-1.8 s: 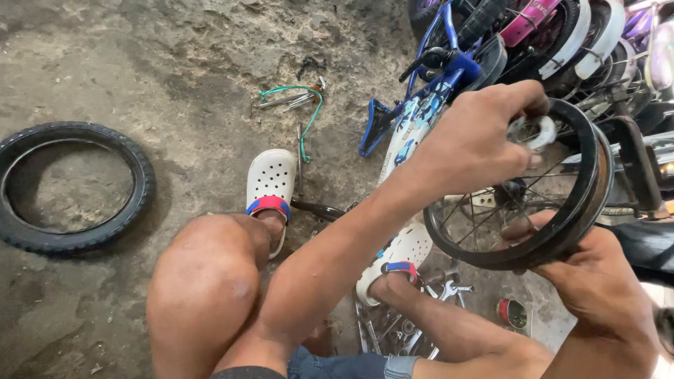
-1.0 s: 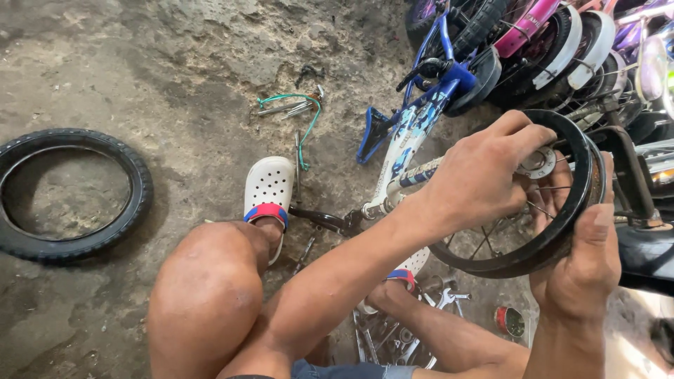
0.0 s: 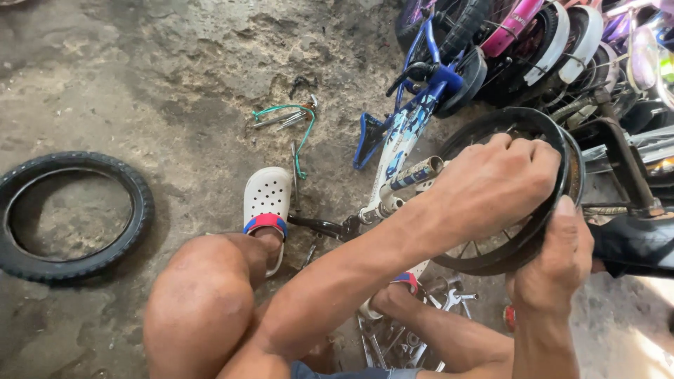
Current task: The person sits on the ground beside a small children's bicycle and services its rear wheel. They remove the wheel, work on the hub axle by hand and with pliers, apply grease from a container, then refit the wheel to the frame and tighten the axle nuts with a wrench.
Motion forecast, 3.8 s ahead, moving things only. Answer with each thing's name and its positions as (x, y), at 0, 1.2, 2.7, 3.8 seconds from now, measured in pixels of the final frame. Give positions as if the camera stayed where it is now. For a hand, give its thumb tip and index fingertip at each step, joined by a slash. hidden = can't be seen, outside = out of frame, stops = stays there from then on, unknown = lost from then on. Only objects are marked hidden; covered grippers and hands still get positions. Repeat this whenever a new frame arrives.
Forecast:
small black spoked wheel rim: (503, 192) (504, 206) (493, 196) (510, 206)
left hand: (532, 181)/(531, 162) (516, 156)/(523, 150) (510, 176)/(516, 138) (518, 184)/(549, 148)
right hand: (573, 207)/(536, 193) (515, 209)/(518, 204) (601, 168)/(543, 157) (562, 173)/(524, 172)

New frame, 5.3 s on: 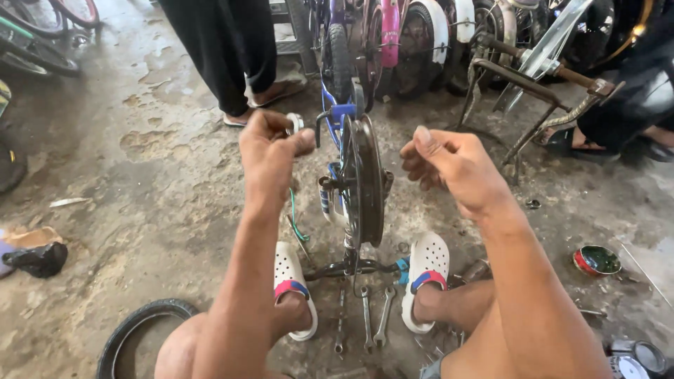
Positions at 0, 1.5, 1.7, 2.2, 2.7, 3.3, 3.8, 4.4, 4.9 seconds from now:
round silver spoke wrench: (294, 123) (252, 195) (251, 195) (253, 197) (250, 197) stops
left hand: (306, 129)/(292, 124) (263, 208)/(257, 190) (262, 208)/(256, 189) (262, 209)/(255, 192) (261, 211)/(255, 192) stops
right hand: (422, 133)/(406, 157) (372, 211)/(373, 209) (372, 216)/(373, 214) (375, 210)/(377, 212) (379, 242)/(375, 233) (375, 232)/(375, 224) (377, 264)/(372, 246) (384, 258)/(380, 240) (382, 252)/(382, 234)

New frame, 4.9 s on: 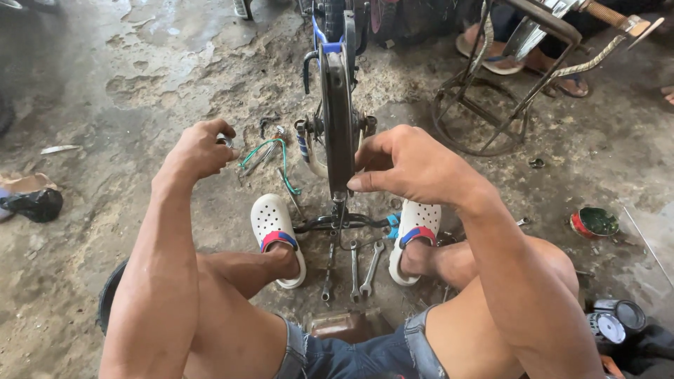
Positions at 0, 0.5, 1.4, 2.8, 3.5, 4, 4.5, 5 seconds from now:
right hand: (356, 187)/(359, 169) (347, 193)/(349, 175) (348, 165)/(352, 158) (344, 177)/(348, 167) (343, 171)/(349, 165) (356, 201)/(353, 184) (357, 201)/(356, 187) (354, 206)/(357, 188)

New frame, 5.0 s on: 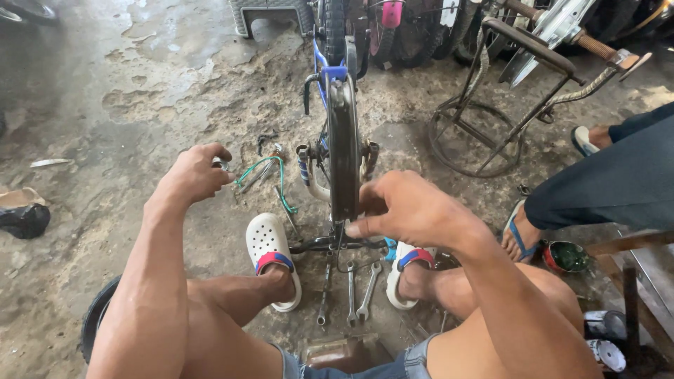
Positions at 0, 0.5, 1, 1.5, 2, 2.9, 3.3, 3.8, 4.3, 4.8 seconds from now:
small black spoked wheel rim: (342, 149) (344, 148) (346, 148) (344, 149) (341, 150) (342, 151) (335, 155) (366, 152) (370, 153) (363, 148)
round silver spoke wrench: (221, 165) (221, 163) (222, 163) (221, 164) (220, 165) (220, 165) (209, 147) (290, 87) (339, 102) (345, 109)
left hand: (232, 178)/(228, 161) (233, 178)/(229, 160) (235, 178)/(229, 159) (235, 178)/(229, 160) (232, 178)/(228, 162) (230, 179)/(227, 162) (225, 157)/(208, 138) (307, 94)/(278, 70) (353, 114)/(326, 84) (364, 121)/(335, 94)
right hand: (356, 231)/(359, 212) (349, 210)/(347, 196) (353, 200)/(353, 191) (350, 212)/(356, 199) (352, 196)/(353, 191) (355, 208)/(353, 197) (347, 177)/(347, 162) (393, 74)/(369, 84) (391, 74)/(360, 90) (397, 84)/(373, 78)

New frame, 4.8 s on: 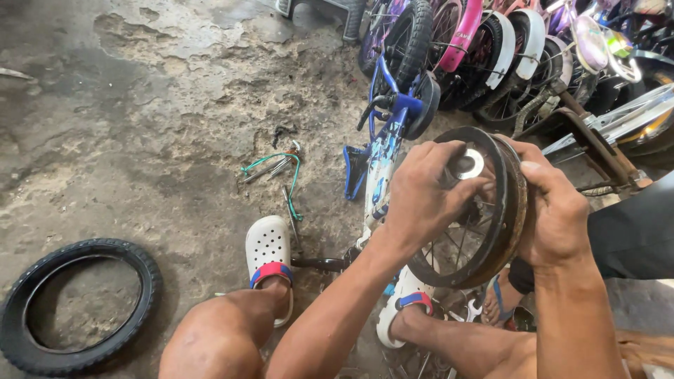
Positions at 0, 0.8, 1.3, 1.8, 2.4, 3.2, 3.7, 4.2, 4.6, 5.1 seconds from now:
small black spoked wheel rim: (465, 207) (462, 205) (458, 206) (461, 203) (460, 203) (458, 205) (454, 204) (446, 206) (452, 207) (447, 202)
round silver spoke wrench: (467, 163) (480, 168) (478, 169) hidden hidden (424, 153) (431, 155) (443, 172) (459, 165) (461, 158)
left hand: (484, 183)/(462, 144) (478, 177)/(479, 164) (475, 183)/(476, 172) (456, 173)/(466, 160) (439, 174)/(446, 154) (439, 163)/(430, 148) (446, 168)/(433, 126) (451, 188)/(443, 145) (469, 182)/(451, 142) (460, 174)/(460, 146)
right hand: (533, 160)/(495, 140) (530, 180)/(500, 142) (522, 186)/(493, 148) (491, 190)/(481, 179) (490, 195)/(475, 188) (468, 210)/(470, 191) (473, 208)/(483, 174) (500, 165)/(504, 146) (513, 156)/(503, 146) (508, 164)/(501, 148)

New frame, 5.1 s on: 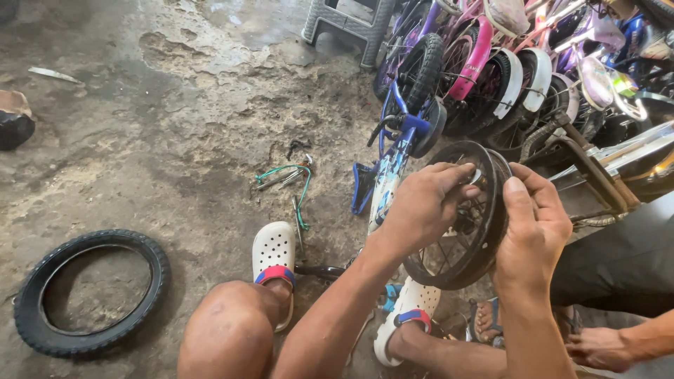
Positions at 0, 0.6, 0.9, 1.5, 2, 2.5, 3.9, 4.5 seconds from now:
round silver spoke wrench: (473, 175) (474, 185) (475, 184) (467, 184) (460, 184) (414, 153) (407, 163) (409, 164)
left hand: (472, 189)/(473, 164) (474, 193)/(482, 179) (466, 186)/(478, 174) (465, 185)/(472, 175) (452, 182)/(452, 176) (421, 166)/(407, 158) (416, 175)/(397, 149) (415, 176)/(400, 151)
right hand: (517, 182)/(510, 168) (507, 199)/(485, 197) (499, 202)/(484, 197) (489, 209)/(481, 206) (491, 212)/(491, 203) (496, 220)/(488, 214) (461, 288)/(453, 255) (461, 291)/(452, 268)

